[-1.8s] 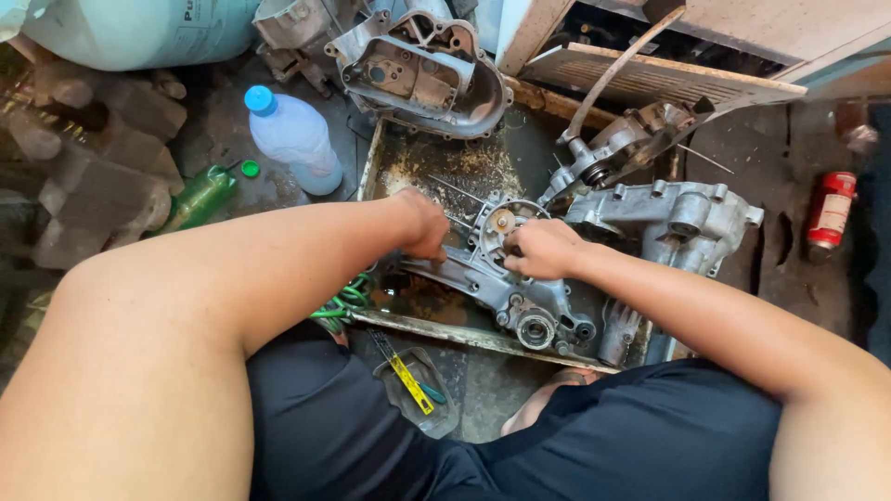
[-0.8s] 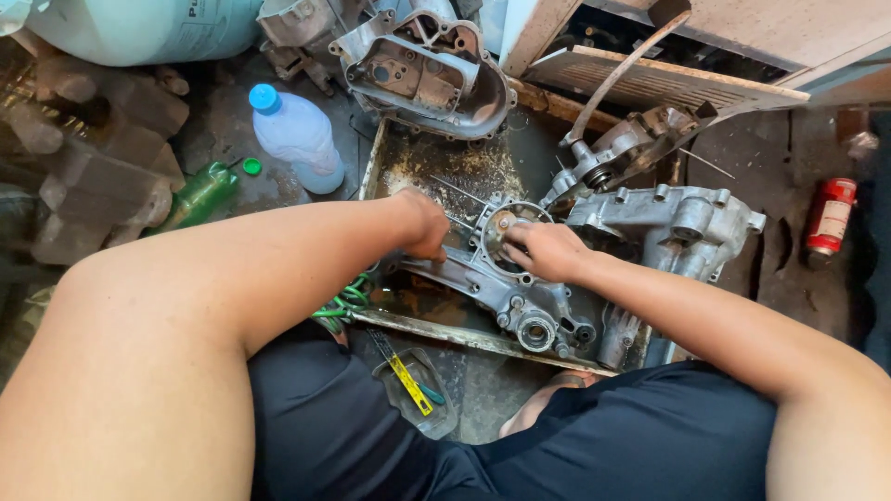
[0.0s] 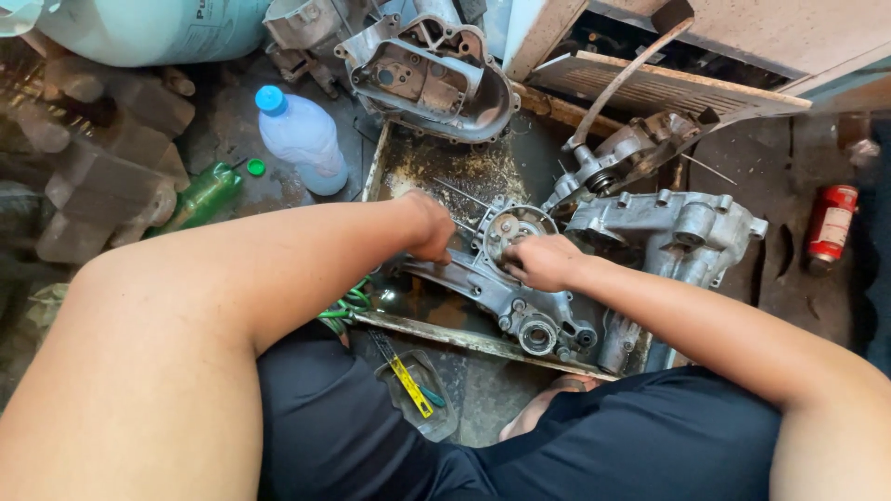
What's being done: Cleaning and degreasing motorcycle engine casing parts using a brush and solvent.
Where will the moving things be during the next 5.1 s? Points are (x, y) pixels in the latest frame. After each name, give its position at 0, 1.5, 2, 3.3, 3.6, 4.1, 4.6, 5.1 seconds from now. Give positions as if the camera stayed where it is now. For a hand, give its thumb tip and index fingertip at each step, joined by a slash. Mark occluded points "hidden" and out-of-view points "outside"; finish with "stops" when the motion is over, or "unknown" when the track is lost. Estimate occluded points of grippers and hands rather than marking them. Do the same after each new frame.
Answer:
small cleaning brush with a long handle: (511, 260) (520, 247) (550, 276) (587, 286) (589, 286) (587, 290) (591, 290) (595, 262)
left hand: (445, 263)/(433, 241) (454, 253)/(438, 238) (505, 235)/(490, 222) (497, 230)/(496, 219) (503, 250)/(501, 238) (537, 254)/(532, 232) (518, 238)/(529, 230) (489, 227)/(505, 214)
right hand: (507, 269)/(512, 267) (519, 246)/(514, 250) (545, 279)/(537, 274) (590, 295)/(589, 288) (593, 297)/(592, 288) (592, 303)/(594, 294) (597, 300)/(596, 290) (597, 270)/(593, 258)

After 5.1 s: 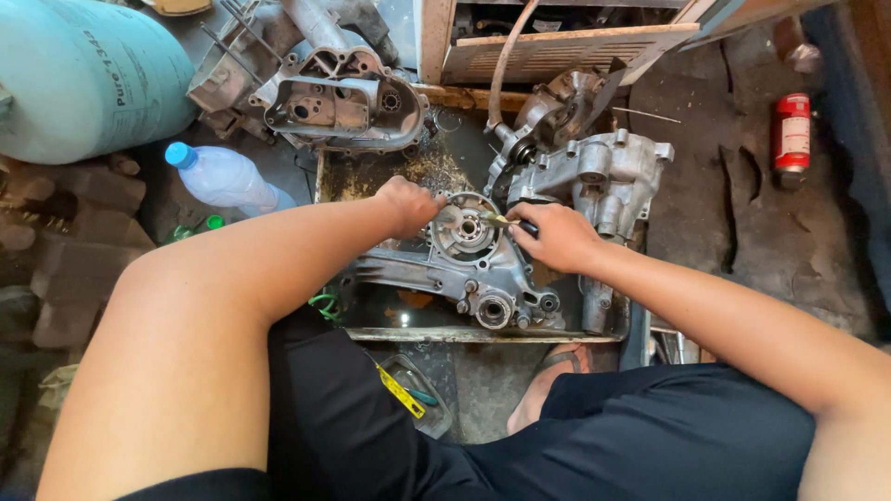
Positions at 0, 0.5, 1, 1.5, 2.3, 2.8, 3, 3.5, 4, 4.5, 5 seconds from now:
small cleaning brush with a long handle: (511, 223) (468, 204) (451, 199) (458, 198) (455, 229) (451, 238) (455, 227) (457, 233) (457, 231) stops
left hand: (422, 219)/(436, 204) (429, 224)/(446, 207) (427, 233)/(445, 206) (426, 234)/(442, 208) (416, 253)/(428, 234) (432, 229)/(434, 212) (432, 201)/(428, 186) (441, 207)/(436, 191) (439, 209)/(435, 191) (436, 217)/(444, 202) (433, 207)/(429, 199)
right hand: (512, 229)/(511, 220) (473, 215)/(478, 212) (460, 214)/(467, 209) (469, 218)/(476, 213) (451, 233)/(451, 229) (439, 242)/(449, 244) (445, 227)/(447, 228) (452, 241)/(451, 240) (448, 235)/(448, 235) (449, 234)/(449, 233) (457, 232)/(460, 230)

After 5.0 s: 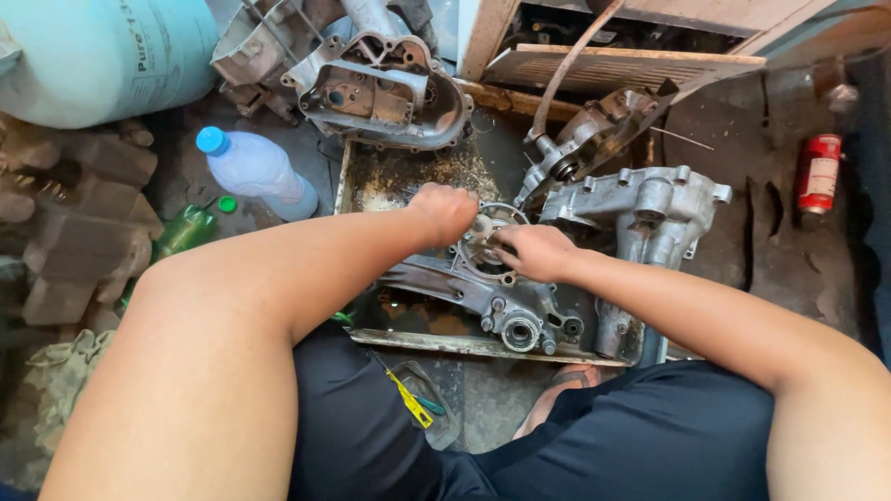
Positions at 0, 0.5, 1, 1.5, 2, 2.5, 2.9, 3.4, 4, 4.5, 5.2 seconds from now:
small cleaning brush with a long handle: (497, 245) (533, 241) (521, 271) (505, 282) (524, 234) (514, 226) (519, 225) (513, 231) (514, 232) (530, 241) (541, 250)
left hand: (468, 219)/(465, 210) (451, 249)/(474, 223) (434, 258)/(449, 242) (433, 260)/(447, 242) (436, 262)/(453, 239) (437, 259)/(454, 239) (437, 258)/(454, 237) (439, 256)/(456, 234) (438, 257)/(461, 227) (473, 235)/(485, 213) (480, 234)/(489, 216)
right hand: (495, 252)/(497, 249) (531, 253)/(537, 251) (518, 270)/(520, 271) (508, 272)/(507, 274) (528, 250)/(529, 241) (519, 244)/(522, 234) (523, 248)/(528, 243) (512, 251)/(522, 243) (511, 240)/(517, 234) (526, 248)/(527, 245) (532, 253)/(533, 246)

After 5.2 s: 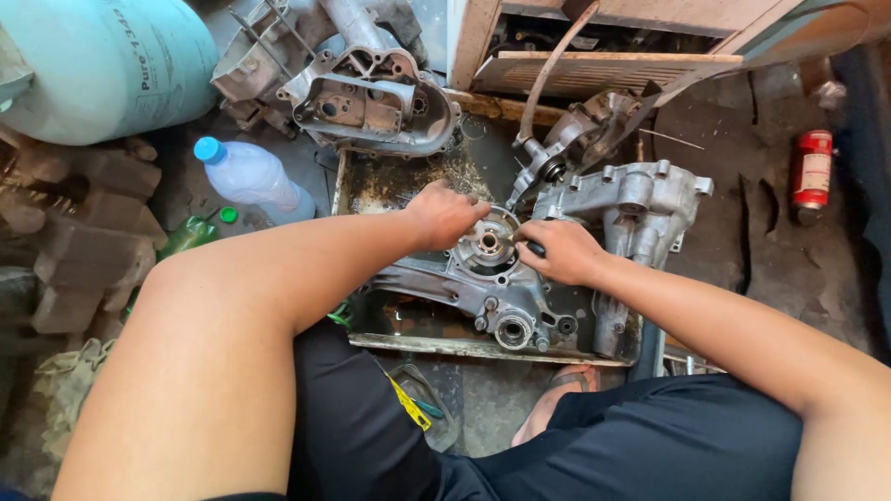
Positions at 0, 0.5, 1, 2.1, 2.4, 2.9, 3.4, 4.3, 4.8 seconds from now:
small cleaning brush with a long handle: (528, 245) (496, 251) (493, 244) (485, 244) (488, 248) (503, 244) (521, 252) (497, 265) (454, 300)
left hand: (469, 232)/(478, 214) (474, 228)/(482, 207) (476, 229)/(479, 207) (470, 227)/(474, 209) (468, 227)/(473, 208) (468, 229)/(473, 210) (453, 234)/(468, 221) (398, 254)/(411, 233) (406, 257)/(418, 234)
right hand: (519, 248)/(520, 241) (491, 256)/(486, 252) (485, 246)/(483, 245) (482, 251)/(481, 246) (484, 258)/(487, 257) (496, 252)/(507, 250) (517, 261)/(526, 262) (491, 274)/(494, 272) (451, 308)/(450, 302)

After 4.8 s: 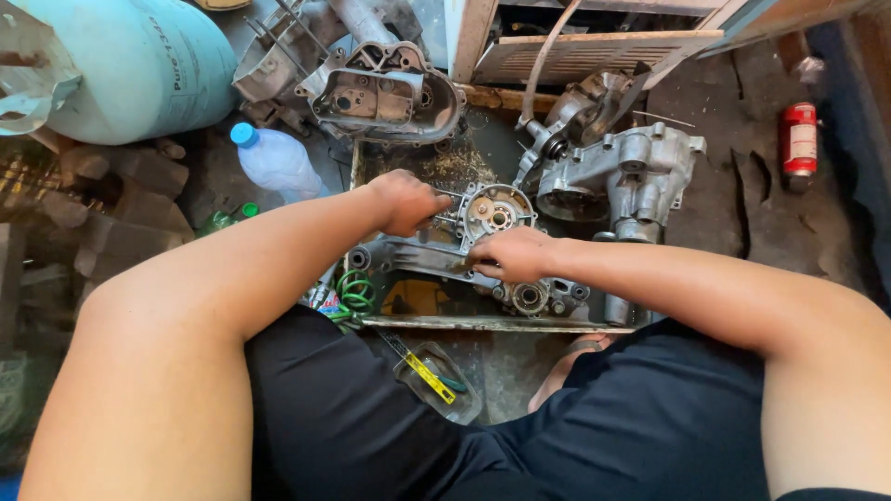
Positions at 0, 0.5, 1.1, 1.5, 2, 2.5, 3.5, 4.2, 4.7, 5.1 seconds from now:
small cleaning brush with a long handle: (477, 262) (462, 261) (468, 254) (424, 197) (404, 150) (359, 211) (326, 245) (303, 203) (268, 219) (270, 206)
translucent plastic bottle with a blue cap: (278, 163) (278, 163) (278, 163) (278, 163) (278, 163) (278, 163) (291, 113) (394, 244) (396, 207) (395, 206)
left hand: (429, 228)/(439, 206) (427, 221)/(434, 201) (421, 222)/(426, 198) (396, 207)/(399, 191) (412, 159)/(395, 151) (375, 212)/(363, 193) (303, 261)/(305, 254) (319, 209)/(315, 213) (271, 229)/(260, 230) (277, 214)/(265, 218)
right hand: (476, 268)/(473, 266) (463, 269)/(469, 265) (465, 253)/(463, 257) (422, 205)/(417, 199) (405, 117)/(401, 140) (399, 109)/(403, 141) (284, 121)/(305, 117) (463, 216)/(428, 212) (464, 197)/(433, 202) (446, 193)/(430, 202)

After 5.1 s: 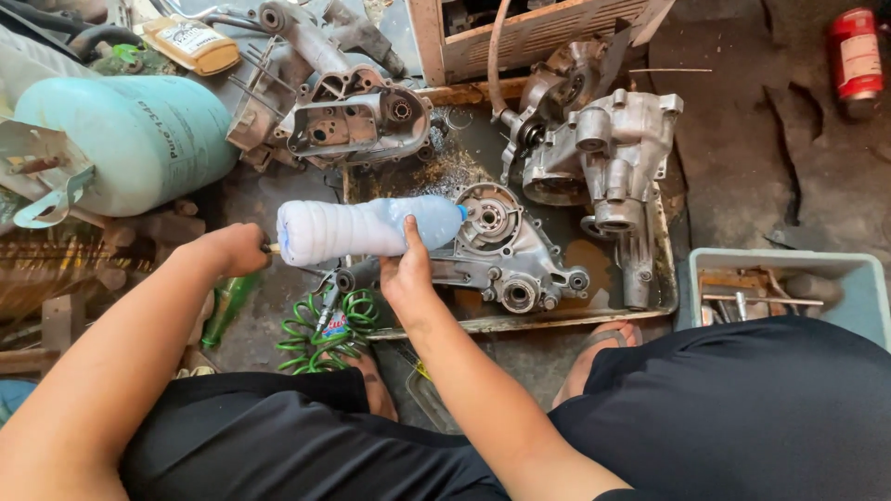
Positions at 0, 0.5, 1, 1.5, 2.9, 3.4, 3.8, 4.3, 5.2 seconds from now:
small cleaning brush with a long handle: (262, 249) (263, 243) (265, 247) (264, 250) (257, 250) (257, 246) (246, 239) (277, 236) (275, 219)
translucent plastic bottle with a blue cap: (370, 230) (379, 231) (380, 237) (378, 244) (370, 251) (362, 256) (362, 254) (421, 185) (407, 162)
left hand: (267, 256)/(262, 260) (263, 251)/(263, 255) (262, 256)/(260, 258) (260, 262)/(256, 262) (256, 260)/(251, 260) (257, 257)/(251, 256) (263, 240)/(259, 235) (303, 212)/(305, 211) (300, 187)/(300, 203)
right hand: (411, 211)/(406, 219) (414, 214)/(417, 230) (409, 221)/(422, 241) (402, 227)/(418, 243) (391, 231)/(406, 242) (382, 237)/(397, 246) (384, 236)/(399, 245) (414, 186)/(453, 181) (451, 149)/(541, 126)

